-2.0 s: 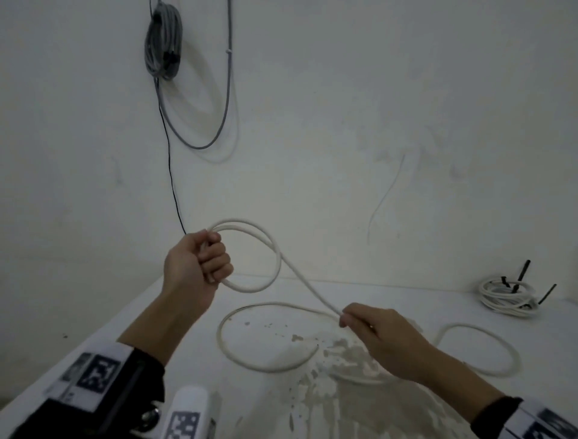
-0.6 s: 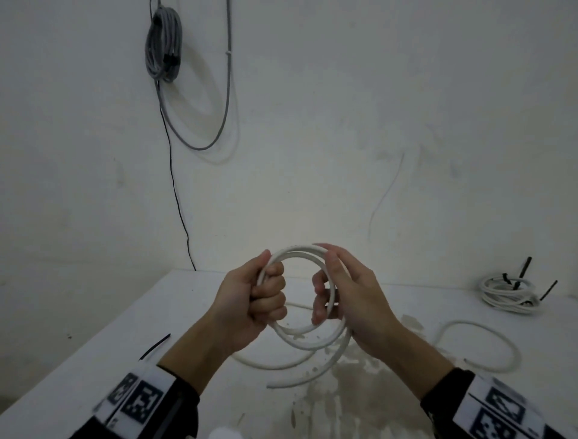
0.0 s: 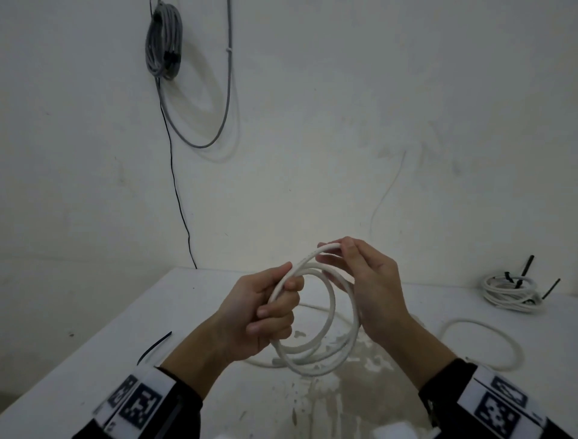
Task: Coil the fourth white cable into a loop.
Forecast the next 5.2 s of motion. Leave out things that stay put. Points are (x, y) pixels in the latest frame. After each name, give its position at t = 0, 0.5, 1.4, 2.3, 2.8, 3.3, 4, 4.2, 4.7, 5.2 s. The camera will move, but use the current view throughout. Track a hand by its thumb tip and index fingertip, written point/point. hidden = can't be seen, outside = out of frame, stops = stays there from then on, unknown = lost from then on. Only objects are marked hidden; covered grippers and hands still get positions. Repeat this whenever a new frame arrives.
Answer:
white cable: (316, 312) (315, 313) (314, 303) (320, 304) (324, 310) (323, 303) (297, 300) (288, 301) (296, 300) (321, 334)
left hand: (289, 263)/(287, 289) (296, 260)/(291, 286) (287, 249)/(313, 275) (290, 254)/(293, 283) (289, 270)/(285, 290) (290, 252)/(332, 263) (282, 262)/(294, 269) (274, 261)/(278, 274) (246, 236)/(286, 273) (275, 256)/(288, 310)
right hand: (346, 239)/(324, 249) (360, 241)/(341, 252) (347, 263)/(329, 288) (354, 265)/(332, 273) (349, 254)/(348, 275) (344, 267)/(339, 278) (302, 333)/(311, 332) (299, 330)/(308, 331) (297, 341)/(311, 302) (338, 268)/(348, 312)

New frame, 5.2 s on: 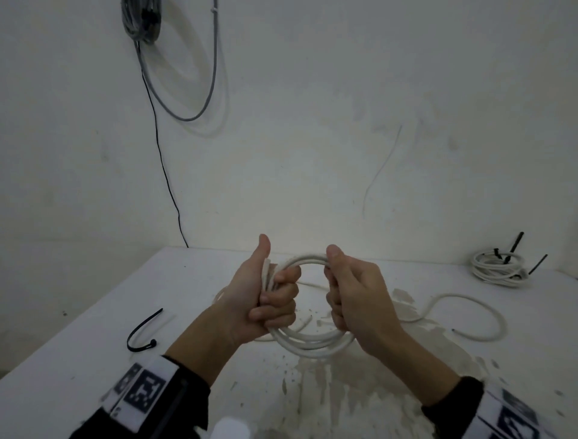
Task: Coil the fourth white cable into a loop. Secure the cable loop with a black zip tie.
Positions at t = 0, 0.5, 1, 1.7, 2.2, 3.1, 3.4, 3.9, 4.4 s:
white cable: (309, 306) (301, 348) (302, 348) (262, 337) (144, 368) (107, 381) (194, 356) (286, 385) (279, 372)
black zip tie: (135, 332) (135, 332) (135, 332) (135, 332) (149, 316) (170, 294) (239, 267) (330, 300) (305, 354)
left hand: (263, 230)/(276, 283) (286, 246)/(282, 309) (303, 254)/(294, 307) (248, 275)/(270, 266) (140, 309)/(140, 341) (113, 326)/(110, 355) (204, 306)/(189, 338) (299, 329)/(295, 350) (292, 314)/(280, 344)
right hand: (328, 241)/(337, 284) (287, 300)/(279, 280) (299, 285)/(302, 289) (270, 268)/(279, 304) (169, 300)/(163, 337) (178, 286)/(172, 280) (255, 280)/(247, 281) (370, 287)/(355, 289) (300, 299)/(299, 291)

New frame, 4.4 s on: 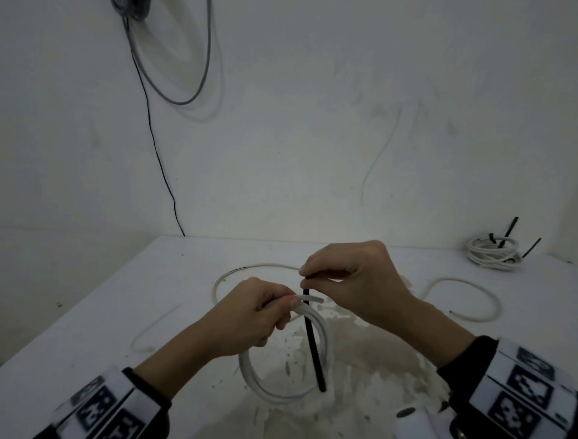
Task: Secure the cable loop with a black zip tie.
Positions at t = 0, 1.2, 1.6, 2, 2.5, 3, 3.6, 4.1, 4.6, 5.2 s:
white cable: (285, 353) (337, 354) (332, 353) (332, 353) (315, 357) (312, 327) (306, 311) (303, 312) (304, 311) (306, 303)
black zip tie: (312, 335) (337, 278) (320, 300) (319, 296) (324, 303) (321, 280) (317, 273) (315, 269) (322, 274) (322, 264)
left hand: (297, 297)/(285, 326) (316, 289)/(337, 289) (307, 291)/(327, 300) (310, 286)/(326, 301) (313, 289)/(327, 309) (309, 270)/(323, 286) (306, 263)/(316, 277) (301, 263)/(316, 271) (313, 272)/(324, 278) (322, 269)/(328, 253)
right hand: (305, 281)/(304, 273) (334, 275)/(336, 238) (333, 280)/(320, 276) (326, 286)/(320, 285) (322, 295)/(313, 269) (316, 294)/(313, 261) (317, 270)/(322, 263) (313, 287)/(313, 255) (323, 274)/(318, 257) (320, 266)/(320, 264)

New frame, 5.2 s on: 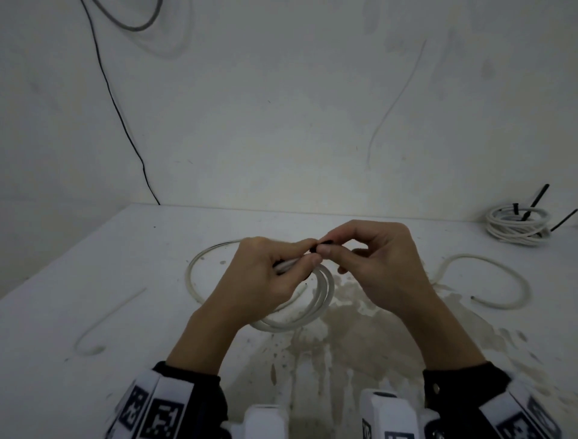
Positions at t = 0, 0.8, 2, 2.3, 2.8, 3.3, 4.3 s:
white cable: (296, 299) (286, 314) (315, 301) (300, 289) (316, 290) (315, 251) hidden
black zip tie: (319, 247) (304, 245) (346, 217) (287, 223) (293, 222) (314, 199) hidden
left hand: (319, 254)/(328, 231) (305, 266)/(313, 264) (332, 253)/(346, 260) (282, 221)/(305, 244) (295, 219)/(294, 262) (289, 241)/(297, 241) unknown
right hand: (317, 248)/(317, 246) (339, 222)/(338, 223) (339, 192)/(323, 229) (308, 234)/(292, 222) (311, 227)/(311, 248) (344, 218)/(328, 230) unknown

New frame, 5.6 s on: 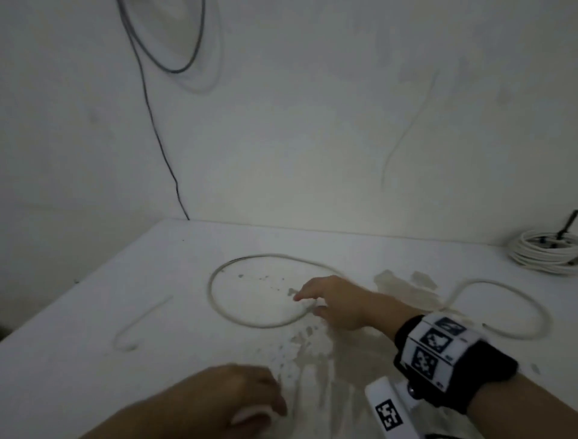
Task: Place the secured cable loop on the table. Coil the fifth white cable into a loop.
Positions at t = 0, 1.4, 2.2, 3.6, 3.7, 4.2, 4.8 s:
off-white cable: hidden (277, 257) (324, 296) (299, 284) (296, 279) (243, 184) (240, 213)

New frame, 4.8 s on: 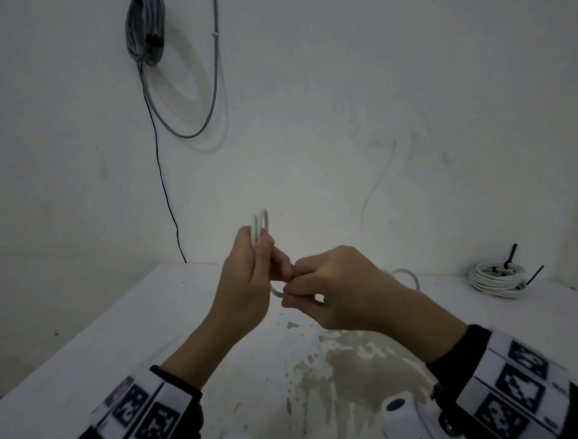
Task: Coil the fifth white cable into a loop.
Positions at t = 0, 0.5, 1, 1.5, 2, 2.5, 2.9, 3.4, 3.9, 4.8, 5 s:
off-white cable: (266, 253) (294, 272) (282, 270) (269, 280) (273, 281) (279, 294) (292, 299) (297, 292) (242, 233) (243, 277) (248, 253)
left hand: (266, 233)/(277, 251) (287, 250)/(284, 281) (255, 233)/(265, 245) (246, 244)/(250, 253) (250, 232)/(244, 260) (265, 247)/(251, 273) (270, 250)/(264, 270) (266, 244)/(264, 268) (187, 208)/(187, 223) (214, 215)/(233, 235) (259, 241)/(262, 270)
right hand: (286, 298)/(298, 307) (299, 270)/(317, 268) (320, 240)/(287, 266) (299, 265)/(281, 244) (310, 250)/(289, 245) (339, 224)/(324, 227) (303, 244)/(293, 293) (292, 244)/(314, 275) (285, 310)/(289, 284) (266, 277)/(269, 280) (276, 277)/(279, 282)

